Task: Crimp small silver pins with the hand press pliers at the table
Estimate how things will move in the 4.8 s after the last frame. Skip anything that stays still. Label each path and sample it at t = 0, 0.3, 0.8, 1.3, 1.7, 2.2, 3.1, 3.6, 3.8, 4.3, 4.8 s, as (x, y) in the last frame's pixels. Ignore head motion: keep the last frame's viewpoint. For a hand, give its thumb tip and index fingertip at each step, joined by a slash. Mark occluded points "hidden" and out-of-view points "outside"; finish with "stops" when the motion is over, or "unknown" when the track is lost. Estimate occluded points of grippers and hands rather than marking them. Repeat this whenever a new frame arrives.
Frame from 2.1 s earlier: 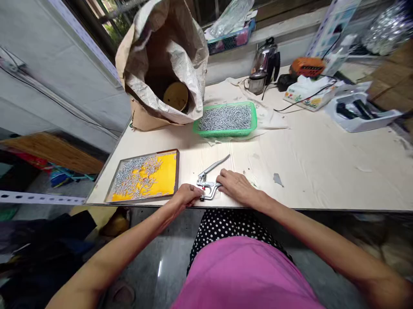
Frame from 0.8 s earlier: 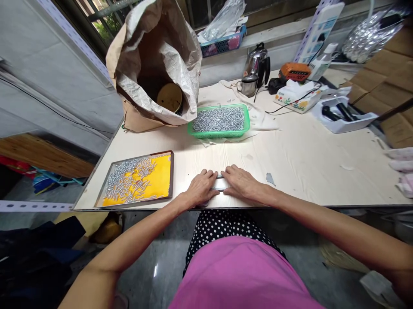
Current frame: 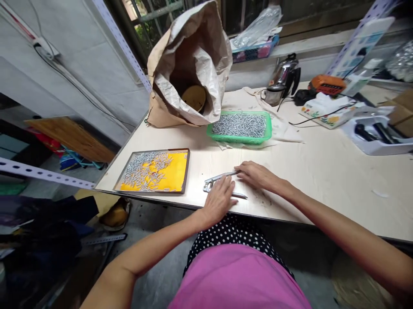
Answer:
silver hand press pliers: (219, 182) (216, 185) (217, 187) (215, 191) (215, 189) (217, 188) (218, 189) (218, 190) (219, 191) (229, 188) (227, 186)
left hand: (236, 200)/(236, 184) (246, 213)/(243, 194) (195, 197)/(197, 197) (160, 181)/(161, 186) (192, 185)/(192, 188) (210, 193)/(205, 198) (213, 198)/(205, 202) (214, 198)/(203, 203) (208, 193)/(204, 199) (230, 196)/(233, 179) (231, 187)/(225, 185)
right hand: (236, 175)/(233, 173) (230, 167)/(231, 167) (201, 199)/(203, 199) (226, 124)/(224, 118) (223, 196)/(224, 195) (226, 193)/(227, 193) (228, 197)/(226, 174) (231, 197)/(231, 178) (232, 196)/(234, 185) (239, 201)/(238, 183) (234, 185)/(235, 186)

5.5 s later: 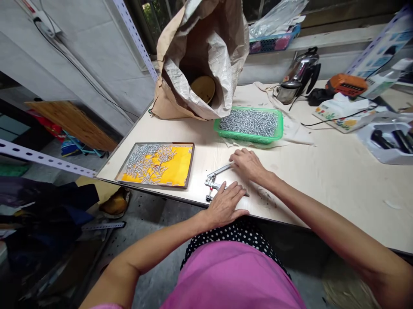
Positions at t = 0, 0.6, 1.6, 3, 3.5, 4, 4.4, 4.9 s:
left hand: (249, 212)/(248, 192) (169, 165)/(171, 166) (180, 162)/(181, 164) (211, 196)/(202, 198) (212, 197)/(202, 197) (212, 196)/(203, 197) (213, 197)/(203, 196) (211, 190)/(208, 190)
right hand: (231, 164)/(229, 162) (202, 192)/(201, 194) (233, 132)/(230, 127) (227, 193)/(227, 193) (229, 200)/(225, 168) (230, 195)/(226, 173) (229, 199)/(227, 171) (231, 194)/(226, 176)

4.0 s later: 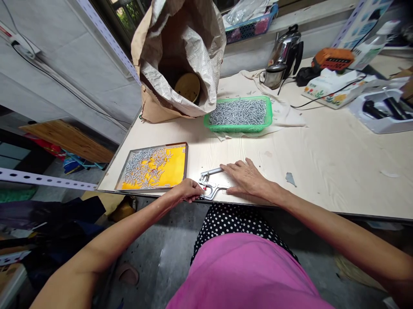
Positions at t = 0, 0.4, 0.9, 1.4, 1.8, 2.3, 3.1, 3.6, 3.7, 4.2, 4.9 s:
silver hand press pliers: (214, 184) (215, 183) (216, 183) (226, 181) (225, 179) (221, 173) (209, 184) (211, 179) (207, 180) (209, 184) (212, 183)
left hand: (210, 193)/(201, 195) (211, 193)/(201, 194) (208, 187)/(206, 188) (225, 190)/(227, 171) (228, 183)/(222, 179) (226, 178)/(221, 169) (246, 210)/(241, 189) (249, 212)/(244, 185) unknown
right hand: (227, 190)/(221, 168) (227, 193)/(222, 166) (228, 188)/(221, 172) (233, 192)/(229, 173) (231, 181)/(231, 178) (228, 176)/(225, 167) (204, 184)/(202, 183) (193, 196)/(194, 199) (186, 189)/(185, 192) (213, 126)/(210, 120) (223, 184)/(225, 187)

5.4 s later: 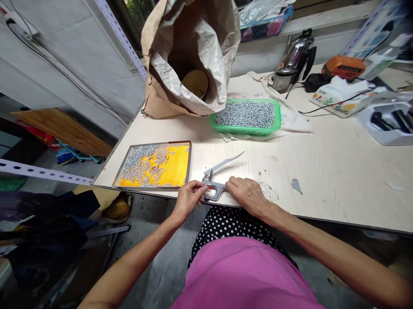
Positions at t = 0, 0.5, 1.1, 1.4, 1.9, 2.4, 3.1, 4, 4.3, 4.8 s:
silver hand press pliers: (217, 183) (218, 183) (219, 184) (219, 183) (219, 183) (229, 179) (230, 176) (214, 184) (213, 181) (216, 184)
left hand: (210, 187)/(207, 189) (210, 193)/(207, 197) (215, 194)/(205, 197) (217, 194)/(204, 197) (211, 188)/(207, 193) (230, 189)/(231, 169) (232, 184)/(230, 173) (251, 215)/(242, 190) (251, 218)/(242, 191) (192, 160)/(194, 160)
right hand: (231, 186)/(231, 190) (231, 186)/(230, 190) (234, 197)/(226, 164) (231, 191)/(228, 166) (231, 188)/(232, 177) (241, 191)/(238, 171) (238, 182)/(237, 173) (204, 196)/(206, 195) (198, 192)/(200, 194) (234, 105)/(236, 103)

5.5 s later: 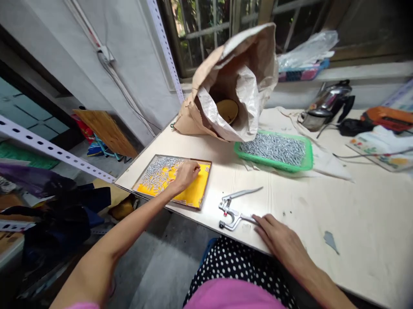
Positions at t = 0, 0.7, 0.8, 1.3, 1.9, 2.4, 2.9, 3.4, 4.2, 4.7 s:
silver hand press pliers: (235, 212) (237, 210) (236, 211) (237, 211) (236, 211) (246, 211) (249, 212) (246, 207) (233, 212) (236, 208)
left hand: (198, 171)/(200, 172) (227, 215)/(222, 220) (227, 216)/(222, 221) (232, 224)/(220, 224) (231, 221)/(219, 225) (250, 223)/(254, 205) (253, 219)/(249, 210) (255, 221)/(254, 204) (274, 263)/(267, 230) (272, 257)/(271, 227)
right hand: (258, 227)/(251, 219) (257, 221)/(256, 223) (257, 221)/(256, 223) (253, 226)/(252, 209) (251, 223)/(251, 203) (252, 221)/(251, 207) (258, 218)/(259, 215) (257, 216)/(255, 202) (223, 224)/(223, 224) (218, 225)/(219, 227)

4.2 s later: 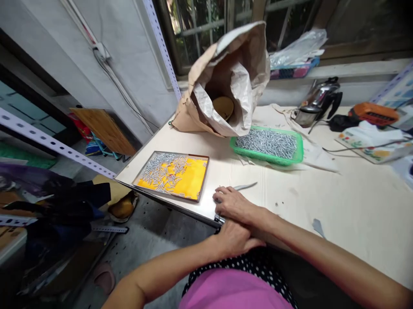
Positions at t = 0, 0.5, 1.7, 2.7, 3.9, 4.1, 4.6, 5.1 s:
left hand: (265, 245)/(259, 217) (263, 241)/(263, 214) (201, 162)/(203, 164) (211, 199)/(211, 201) (229, 203)/(219, 205) (231, 204)/(220, 205) (228, 207)/(222, 208) (230, 212)/(221, 212)
right hand: (218, 213)/(218, 213) (213, 213)/(215, 215) (246, 211)/(241, 205) (248, 207)/(246, 208) (249, 206)/(245, 206) (249, 205)/(245, 205) (250, 207)/(245, 207) (249, 214)/(248, 183)

